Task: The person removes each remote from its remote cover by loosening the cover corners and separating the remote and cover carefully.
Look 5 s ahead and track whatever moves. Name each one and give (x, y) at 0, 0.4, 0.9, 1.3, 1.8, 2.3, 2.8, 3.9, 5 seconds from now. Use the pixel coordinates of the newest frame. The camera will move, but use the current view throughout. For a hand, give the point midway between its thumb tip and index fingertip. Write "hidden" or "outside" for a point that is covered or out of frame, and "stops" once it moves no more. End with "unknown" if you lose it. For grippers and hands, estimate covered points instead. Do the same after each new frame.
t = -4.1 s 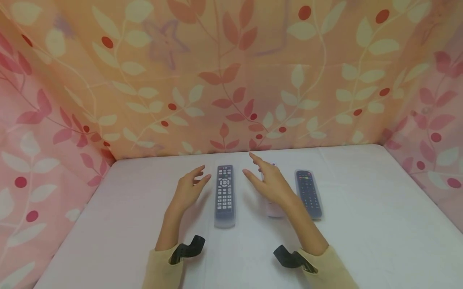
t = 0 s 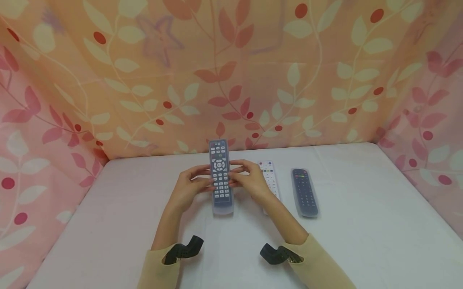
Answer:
left hand: (210, 174) (210, 168) (209, 164) (208, 163) (209, 165) (211, 167) stops

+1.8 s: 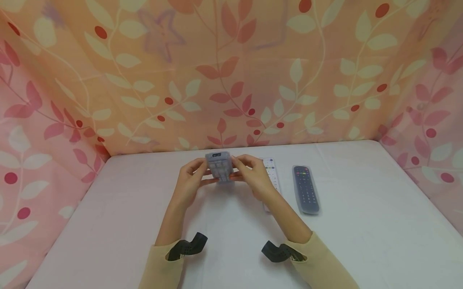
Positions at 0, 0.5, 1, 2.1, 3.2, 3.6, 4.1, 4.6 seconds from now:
black remote with white buttons: (221, 166) (219, 171) (221, 176) (223, 177) (224, 180) stops
translucent silicone remote cover: (221, 167) (219, 171) (221, 175) (223, 176) stops

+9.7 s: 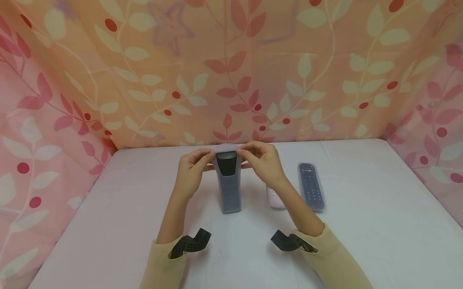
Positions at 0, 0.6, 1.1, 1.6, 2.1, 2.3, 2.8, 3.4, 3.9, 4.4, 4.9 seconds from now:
left hand: (213, 154) (213, 155) (213, 155) (212, 159) (211, 162) (211, 162) (212, 163) (217, 175) (218, 176) (218, 178) (218, 185)
right hand: (237, 151) (237, 152) (236, 151) (236, 155) (236, 158) (236, 159) (236, 159) (233, 168) (234, 171) (234, 175) (233, 182)

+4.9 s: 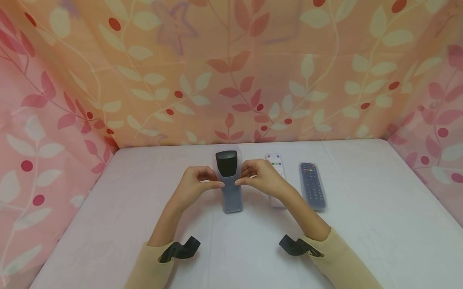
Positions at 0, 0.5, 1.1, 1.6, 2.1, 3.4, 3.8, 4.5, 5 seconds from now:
black remote with white buttons: (229, 180) (229, 180) (229, 180) (229, 180) (230, 177) (231, 170) (229, 172) (227, 174) (226, 176)
left hand: (220, 184) (221, 187) (221, 190) (221, 192) (222, 188) (223, 175) (221, 174) (218, 173) (217, 175)
right hand: (236, 181) (237, 185) (237, 190) (237, 190) (237, 189) (236, 176) (237, 175) (245, 166) (250, 159)

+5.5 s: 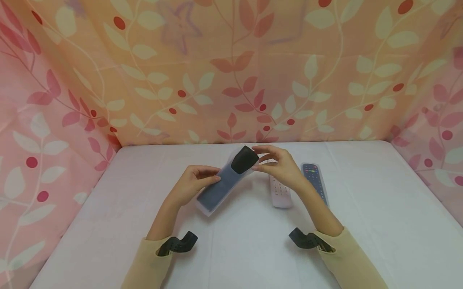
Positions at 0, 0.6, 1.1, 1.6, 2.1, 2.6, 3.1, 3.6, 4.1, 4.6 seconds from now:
black remote with white buttons: (228, 178) (229, 180) (231, 181) (236, 176) (242, 167) stops
translucent silicone remote cover: (224, 182) (224, 184) (226, 184) (230, 180) (234, 172) (233, 172) stops
left hand: (219, 177) (221, 178) (223, 177) (222, 178) (214, 177) (211, 177) (209, 177) stops
right hand: (253, 158) (252, 161) (251, 163) (256, 159) (262, 152) (262, 156) (263, 158) stops

